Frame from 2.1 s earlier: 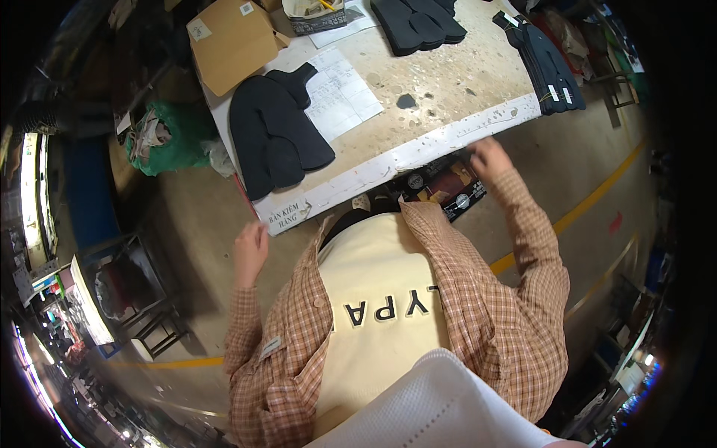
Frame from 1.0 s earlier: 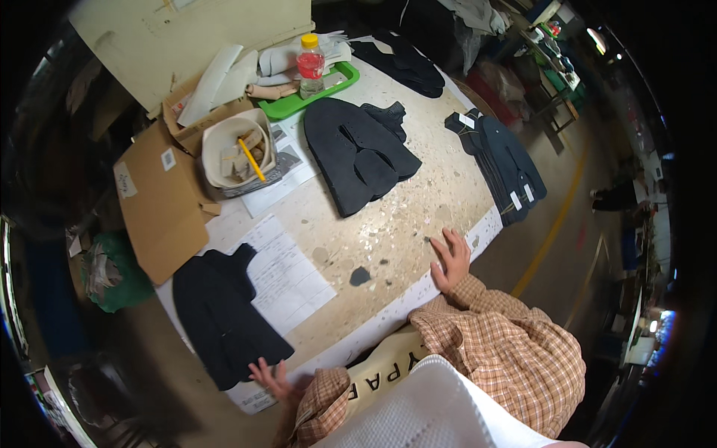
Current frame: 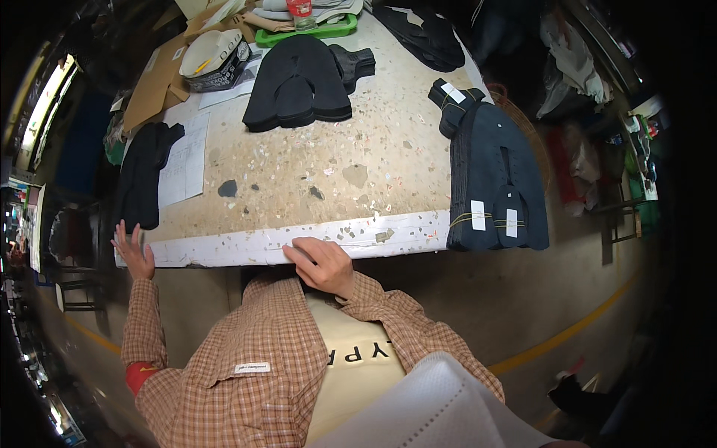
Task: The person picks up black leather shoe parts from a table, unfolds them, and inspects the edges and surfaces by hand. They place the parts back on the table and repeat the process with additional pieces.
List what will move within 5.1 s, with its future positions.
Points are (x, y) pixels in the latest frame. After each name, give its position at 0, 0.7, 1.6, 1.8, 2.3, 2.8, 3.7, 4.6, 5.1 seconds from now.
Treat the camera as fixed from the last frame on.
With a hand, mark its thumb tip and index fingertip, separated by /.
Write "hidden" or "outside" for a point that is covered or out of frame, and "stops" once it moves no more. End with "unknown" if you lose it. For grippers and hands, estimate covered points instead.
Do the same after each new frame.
black leather U-shaped shoe upper: (431, 39) (431, 39) (431, 39) (431, 39) (431, 39) (424, 38) (412, 44) (410, 22) (159, 158)
black leather U-shaped shoe upper: hidden hidden hidden hidden hidden hidden hidden (419, 27) (178, 148)
left hand: (145, 243)/(136, 224) (74, 299)/(88, 302) unknown
right hand: (301, 261)/(290, 248) (298, 252)/(294, 240) (487, 20)/(478, 17) (472, 37)/(470, 42) (457, 59)/(459, 67) (447, 60)/(452, 63) (428, 66)/(437, 45) outside (216, 28)/(193, 23)

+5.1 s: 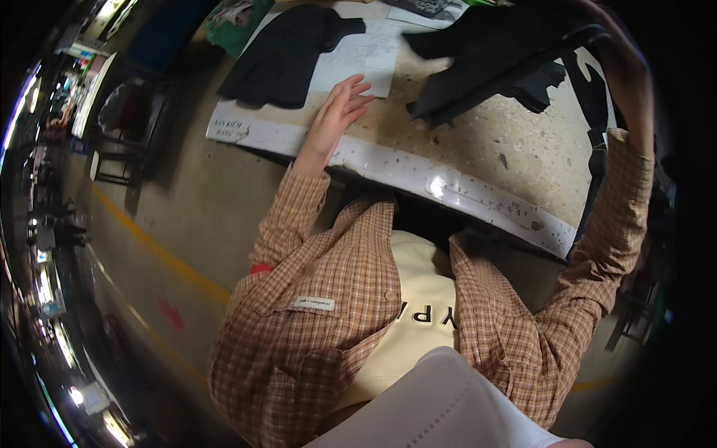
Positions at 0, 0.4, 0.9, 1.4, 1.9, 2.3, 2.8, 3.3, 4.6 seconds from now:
black leather U-shaped shoe upper: (499, 56) (484, 142) (479, 148) (491, 144) (485, 151) (479, 139) (574, 97) (562, 114) (503, 146)
black leather U-shaped shoe upper: (499, 58) (495, 169) (490, 155) (506, 143) (502, 145) (492, 131) (476, 118) (458, 118) (458, 118)
small perforated black leather heel piece: hidden (458, 87) (455, 91) (457, 96) (445, 92) (436, 68) (450, 66) (420, 44) (478, 88)
small perforated black leather heel piece: hidden hidden hidden hidden hidden (440, 74) (453, 73) (428, 50) (477, 127)
black leather shoe tongue: hidden (466, 111) (447, 106) (453, 110) (441, 115) (426, 105) (442, 95) (431, 84) (493, 147)
left hand: (343, 86)/(363, 79) (388, 135)/(404, 131) (400, 171)/(401, 152) (450, 126)/(467, 81) (445, 117)/(438, 73) (437, 94)/(431, 76) (456, 85)/(445, 65) (430, 66)/(396, 54) (459, 80)/(459, 74)
right hand: (582, 23)/outside (513, 87)/(489, 69) (511, 97)/(494, 84) (504, 115)/(496, 125) (511, 115)/(512, 101) (496, 107)/(493, 104) (608, 109)/(613, 94) (605, 116)/(606, 98) (513, 109)/(510, 100)

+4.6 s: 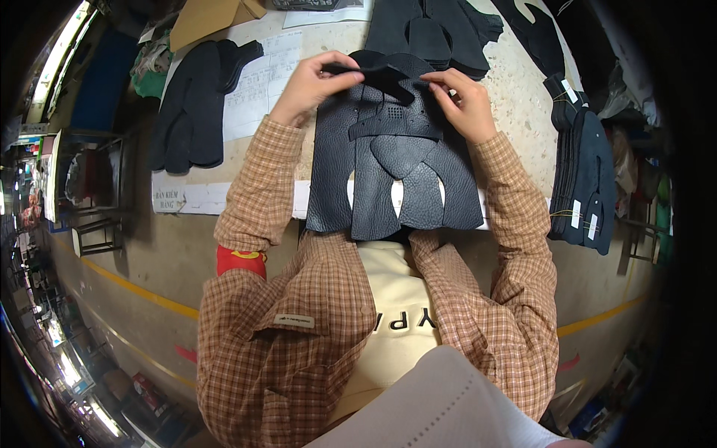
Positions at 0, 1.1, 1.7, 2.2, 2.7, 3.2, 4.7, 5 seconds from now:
small perforated black leather heel piece: (383, 78) (402, 80) (397, 83) (238, 31) (233, 60) (240, 56) stops
small perforated black leather heel piece: (394, 121) (402, 84) (397, 85) (238, 33) (234, 62) (241, 58) hidden hidden
black leather shoe tongue: (401, 155) (401, 155) (401, 155) (401, 155) (401, 155) (401, 155) (384, 97) (332, 65)
left hand: (357, 79)/(357, 71) (386, 98)/(390, 81) (387, 95)/(387, 79) (222, 33)/(220, 24) (227, 56)/(219, 55) (246, 63)/(232, 37) (377, 74)/(373, 70) (298, 38)/(352, 43)
right hand: (431, 88)/(425, 79) (442, 62)/(433, 49) (431, 71)/(425, 64) (445, 63)/(437, 56) (437, 68)/(428, 62) (433, 71)/(425, 65) (422, 79)/(416, 72) (376, 116)/(382, 111)

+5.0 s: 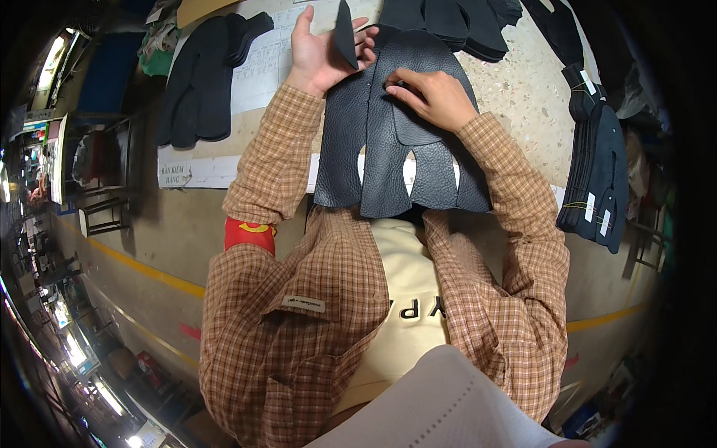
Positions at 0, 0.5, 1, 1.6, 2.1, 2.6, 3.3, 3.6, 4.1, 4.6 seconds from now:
black leather shoe tongue: (345, 36) (394, 52) (412, 77) (175, 99) (182, 118) stops
black leather shoe tongue: (418, 118) (426, 80) (418, 80) (178, 97) (183, 118) stops
left hand: (310, 11)/(366, 18) (378, 35)/(407, 43) (418, 72)/(422, 58) (180, 72)/(175, 58) (182, 106)/(177, 102) (169, 146)/(170, 154) (198, 120)/(190, 126) (234, 122)/(217, 118) (308, 63)/(290, 49) (392, 64)/(378, 38)
right hand: (390, 91)/(396, 87) (455, 55)/(454, 50) (436, 62)/(433, 46) (454, 54)/(446, 44) (444, 56)/(437, 50) unknown

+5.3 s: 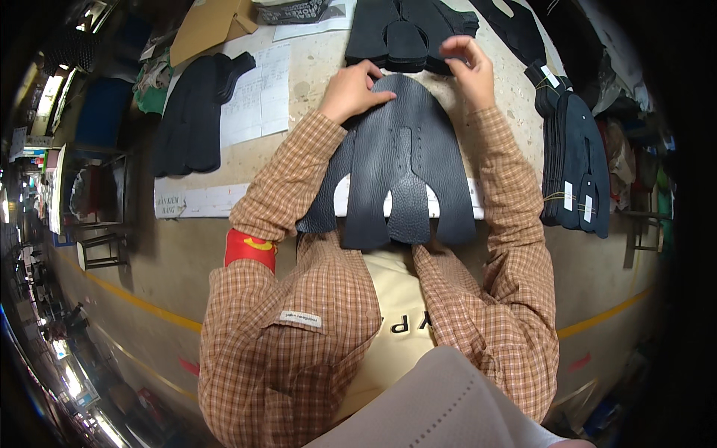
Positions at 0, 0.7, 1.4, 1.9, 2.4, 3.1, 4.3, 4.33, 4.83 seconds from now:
black leather U-shaped shoe upper: (408, 151) (413, 143) (408, 139) (406, 142) (409, 144) (394, 137) (386, 134) stops
left hand: (392, 98)/(374, 77) (390, 73)/(401, 78) (388, 67)/(410, 80) (388, 65)/(409, 78) (418, 99)/(419, 89) (364, 55)/(381, 73) (358, 50)/(370, 61) stops
right hand: (449, 57)/(441, 48) (434, 68)/(422, 57) (426, 67)/(406, 81) (427, 65)/(404, 83) (434, 64)/(417, 74) (422, 77)/(395, 97) (403, 88)/(387, 106) (403, 88)/(387, 107) (402, 90)/(385, 116)

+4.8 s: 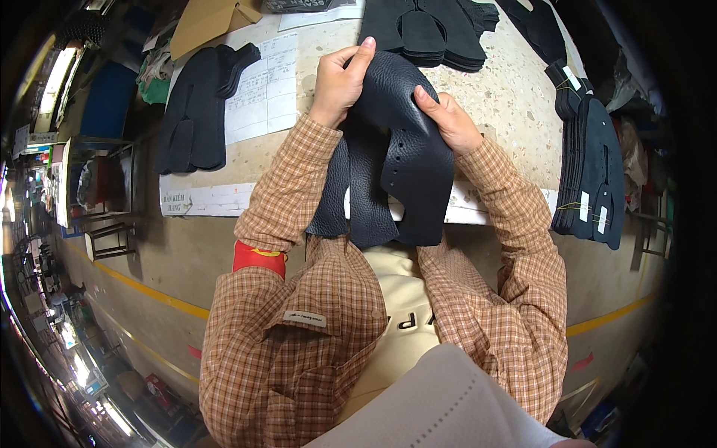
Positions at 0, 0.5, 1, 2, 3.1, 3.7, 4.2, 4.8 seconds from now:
black leather U-shaped shoe upper: (401, 140) (398, 138) (392, 145) (396, 147) (390, 151) (401, 156) stops
left hand: (371, 43)/(382, 55) (383, 40)/(385, 57) (382, 43)/(379, 61) (350, 41)/(354, 43) (398, 67)/(403, 69) (407, 94)/(406, 87) (394, 160)/(395, 154) (377, 234)/(386, 223)
right hand: (415, 88)/(398, 114) (399, 78)/(401, 69) (376, 72)/(379, 77) (406, 187)/(437, 181) (450, 120)/(439, 122) (394, 65)/(398, 65) (411, 53)/(418, 61) (412, 53)/(421, 59)

